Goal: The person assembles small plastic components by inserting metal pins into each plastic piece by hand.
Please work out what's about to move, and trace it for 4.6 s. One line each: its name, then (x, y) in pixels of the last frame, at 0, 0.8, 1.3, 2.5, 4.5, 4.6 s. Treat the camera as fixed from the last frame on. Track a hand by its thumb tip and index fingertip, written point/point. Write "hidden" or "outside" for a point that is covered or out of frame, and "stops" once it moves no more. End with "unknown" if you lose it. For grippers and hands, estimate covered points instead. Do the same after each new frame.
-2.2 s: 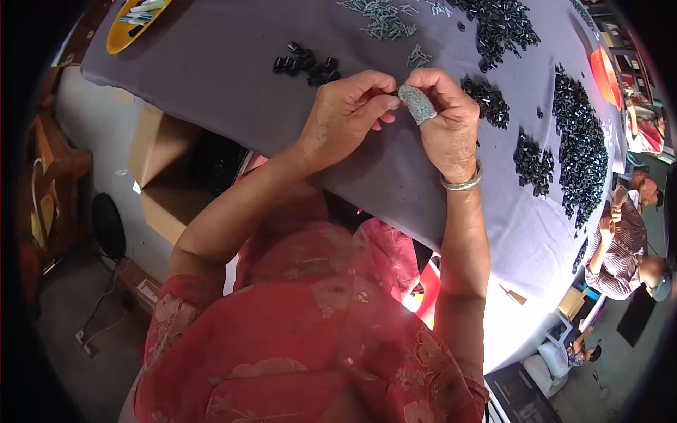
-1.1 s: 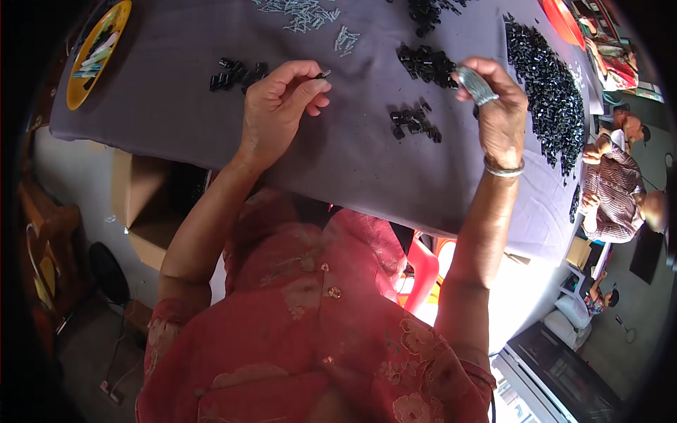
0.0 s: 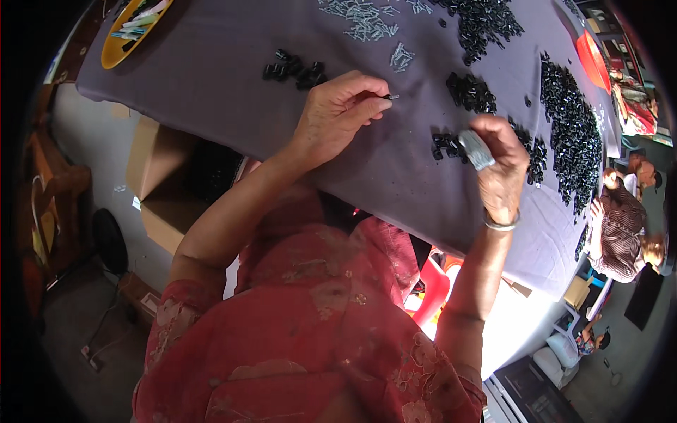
small black plastic piece: (446, 140) (395, 97) (389, 98) hidden hidden hidden
left hand: (386, 104)/(388, 99) (388, 105)/(389, 100) (388, 107)/(389, 96) (384, 125)/(405, 91) stops
right hand: (458, 136)/(466, 129) (409, 102)/(404, 87) (404, 101)/(398, 89) (393, 122)/(396, 118) stops

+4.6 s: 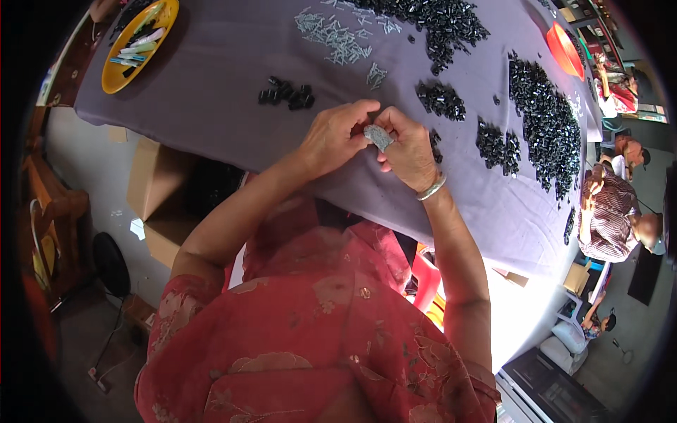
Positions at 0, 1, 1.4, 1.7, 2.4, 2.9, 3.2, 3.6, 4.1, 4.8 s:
left hand: (368, 135)/(378, 103) (378, 120)/(387, 83) (380, 116)/(384, 91) (382, 118)/(387, 90) (380, 118)/(384, 86) (375, 113)/(385, 76) (379, 108)/(387, 70) (380, 110)/(385, 70) (377, 108)/(388, 71) (374, 114)/(389, 73)
right hand: (370, 131)/(374, 131) (386, 112)/(384, 106) (395, 107)/(390, 100) (402, 106)/(394, 99) (399, 109)/(392, 100) (393, 112)/(386, 103) (397, 110)/(389, 101) (399, 108)/(391, 100) (399, 110)/(391, 100) (393, 117)/(386, 107)

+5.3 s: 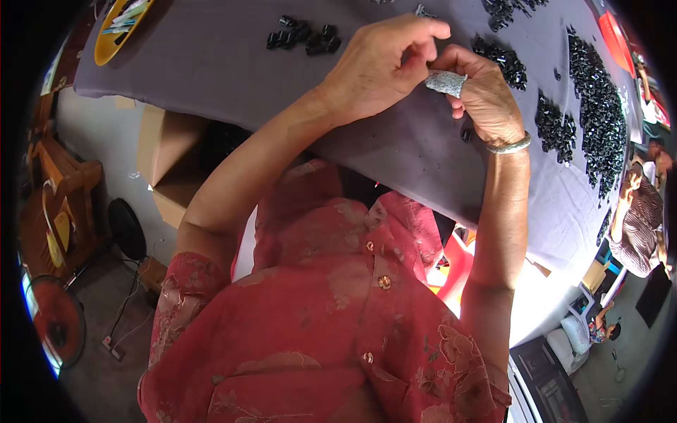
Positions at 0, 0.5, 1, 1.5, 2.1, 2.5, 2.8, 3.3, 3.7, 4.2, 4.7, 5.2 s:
left hand: (432, 67)/(447, 35) (470, 71)/(482, 64) (453, 82)/(473, 70) (413, 133)/(440, 123) (377, 143)/(400, 138) (375, 136)/(399, 132) (379, 138)/(402, 132) (385, 142)/(402, 134) (382, 137)/(405, 132) (417, 106)/(422, 89) (415, 86)/(419, 76) (411, 77)/(414, 72)
right hand: (431, 76)/(430, 75) (440, 89)/(434, 86) (426, 101)/(428, 95) (410, 57)/(407, 49) (486, 112)/(484, 95) (515, 134)/(513, 123) (500, 114)/(499, 106) (503, 108)/(502, 96) (492, 100)/(494, 93) (446, 99)/(434, 90) (433, 85)/(413, 73) (446, 44)/(424, 26)

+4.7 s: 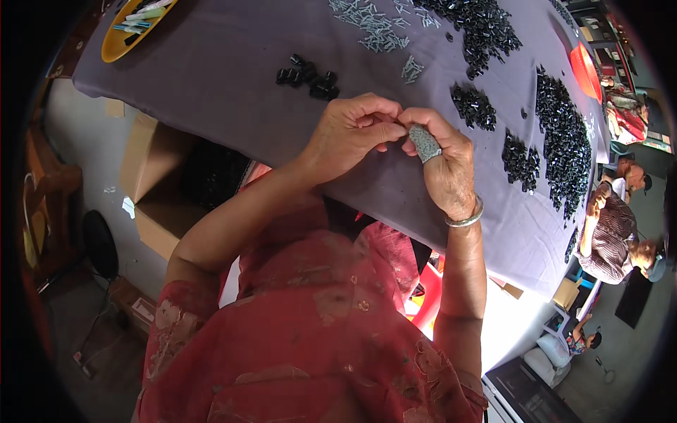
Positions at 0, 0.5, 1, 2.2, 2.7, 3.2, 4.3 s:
left hand: (401, 130)/(405, 121) (398, 122)/(401, 117) (393, 114)/(398, 111) (389, 108)/(395, 106) (386, 108)/(393, 107) (385, 107)/(391, 107) (394, 114)/(400, 109)
right hand: (416, 129)/(401, 119) (428, 91)/(412, 75) (417, 86)/(413, 81) (408, 105)/(410, 103) (402, 108)/(407, 105) (401, 106)/(402, 102) (465, 140)/(462, 131)

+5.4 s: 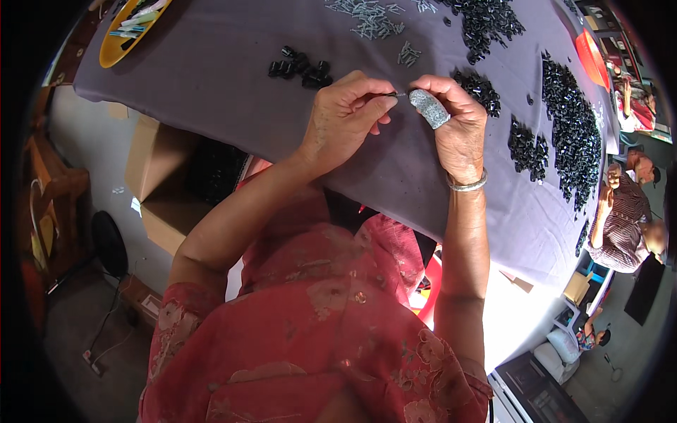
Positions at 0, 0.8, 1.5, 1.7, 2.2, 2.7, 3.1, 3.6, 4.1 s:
small black plastic piece: (390, 94) (393, 101) hidden hidden hidden (379, 108) hidden hidden hidden
left hand: (391, 102)/(395, 95) (393, 109)/(393, 97) (392, 125)/(396, 89) (393, 123)/(397, 85) (380, 129)/(393, 96) (378, 111)/(385, 95) (354, 88)/(363, 73) (392, 127)/(401, 117) (393, 124)/(400, 118)
right hand: (415, 97)/(414, 83) (402, 105)/(400, 93) (397, 120)/(395, 117) (396, 116)/(398, 113) (387, 125)/(397, 124) (426, 101)/(421, 96) (507, 139)/(504, 129) (467, 145)/(469, 133) (508, 134)/(501, 127)

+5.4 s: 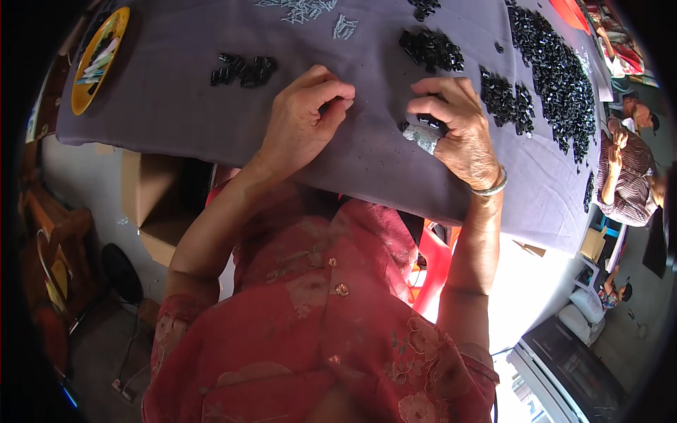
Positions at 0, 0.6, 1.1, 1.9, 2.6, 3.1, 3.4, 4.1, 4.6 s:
right hand: (412, 128)/(415, 107) (466, 99)/(459, 87) (407, 113)/(412, 100) (433, 72)/(435, 58) (427, 75)/(425, 62) (442, 74)/(442, 66) (422, 85)/(425, 72) (402, 91)/(401, 85) (345, 65)/(325, 57)

